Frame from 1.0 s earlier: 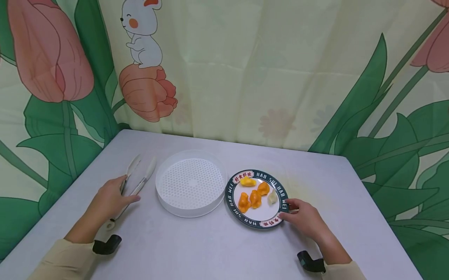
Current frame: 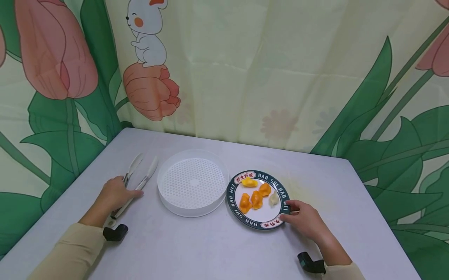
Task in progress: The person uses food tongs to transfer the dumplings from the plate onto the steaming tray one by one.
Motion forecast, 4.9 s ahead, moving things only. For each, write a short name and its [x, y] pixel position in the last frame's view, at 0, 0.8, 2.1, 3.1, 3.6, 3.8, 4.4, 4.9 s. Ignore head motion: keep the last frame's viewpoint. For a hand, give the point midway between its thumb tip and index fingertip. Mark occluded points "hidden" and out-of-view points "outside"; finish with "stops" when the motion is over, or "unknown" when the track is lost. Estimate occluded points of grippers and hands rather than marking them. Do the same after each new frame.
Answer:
metal food tongs: [131, 187] [132, 185] [164, 177] [215, 195] [231, 200] [236, 203] [245, 208] [245, 207]
left hand: [133, 189] [132, 189] [161, 180] [214, 197] [231, 204] [236, 207] [244, 213] [247, 212]

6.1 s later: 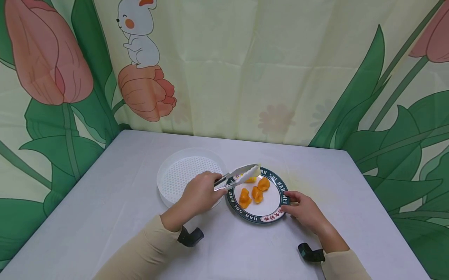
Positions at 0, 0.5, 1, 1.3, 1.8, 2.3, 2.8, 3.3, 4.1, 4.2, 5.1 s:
metal food tongs: [226, 182] [197, 171] [179, 171] [175, 171] [172, 171] [183, 172] [202, 192] [213, 208] [218, 209] [218, 209] [208, 198]
white dumpling: [257, 171] [227, 159] [207, 157] [202, 159] [199, 161] stops
orange dumpling: [244, 198] [244, 198] [244, 198] [244, 198] [244, 198] [244, 198] [244, 198] [244, 198] [244, 198] [244, 198] [242, 185]
left hand: [226, 187] [198, 175] [179, 175] [175, 174] [173, 174] [182, 177] [203, 196] [215, 213] [218, 218] [218, 218] [211, 205]

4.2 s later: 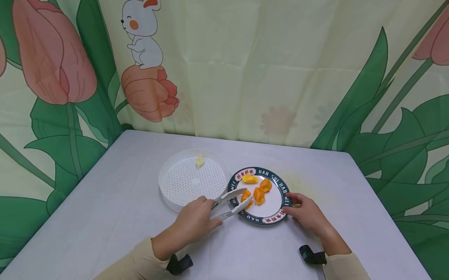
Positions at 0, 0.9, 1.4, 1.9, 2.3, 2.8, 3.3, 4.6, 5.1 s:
metal food tongs: [220, 209] [210, 198] [188, 175] [185, 172] [186, 171] [185, 170] [195, 175] [228, 205] [231, 206]
orange dumpling: [246, 199] [244, 186] [216, 162] [209, 161] stops
left hand: [219, 218] [213, 205] [190, 182] [186, 177] [187, 177] [187, 176] [198, 180] [230, 211] [232, 214]

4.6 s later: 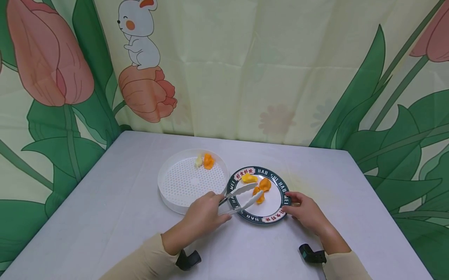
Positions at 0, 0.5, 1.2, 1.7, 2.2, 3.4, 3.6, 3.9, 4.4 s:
metal food tongs: [227, 205] [231, 206] [224, 204] [201, 192] [170, 180] [162, 175] [163, 175] [166, 174] [184, 180]
orange dumpling: [258, 195] [258, 193] [256, 190] [238, 169] [202, 158] [188, 157] [188, 159] [188, 163] [187, 163]
left hand: [230, 211] [232, 214] [226, 212] [205, 195] [171, 185] [161, 182] [162, 182] [166, 181] [186, 184]

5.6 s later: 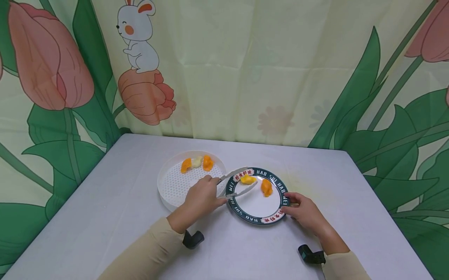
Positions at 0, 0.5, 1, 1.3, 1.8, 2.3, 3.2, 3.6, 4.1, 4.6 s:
metal food tongs: [224, 188] [230, 187] [230, 186] [228, 185] [216, 181] [190, 174] [188, 178] [192, 176] [191, 175] [201, 177]
yellow dumpling: [248, 180] [248, 180] [246, 180] [245, 179] [239, 169] [210, 162] [208, 167] [209, 167] [211, 168] [213, 170]
left hand: [225, 194] [229, 194] [228, 193] [228, 193] [219, 185] [193, 178] [190, 182] [193, 180] [194, 178] [204, 180]

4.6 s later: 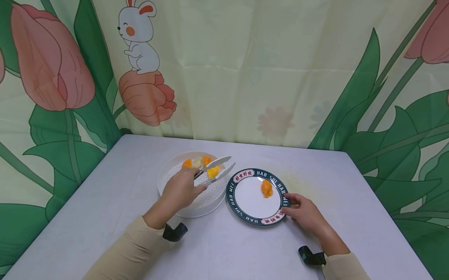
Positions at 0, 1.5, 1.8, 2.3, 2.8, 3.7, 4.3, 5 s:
metal food tongs: [201, 177] [240, 195] [240, 195] [239, 196] [237, 193] [185, 179] [173, 180] [172, 180]
orange dumpling: [267, 188] [267, 188] [267, 188] [267, 189] [267, 184] [215, 163] [199, 165] [198, 169]
left hand: [204, 181] [240, 202] [239, 202] [240, 203] [238, 198] [187, 183] [173, 185] [172, 185]

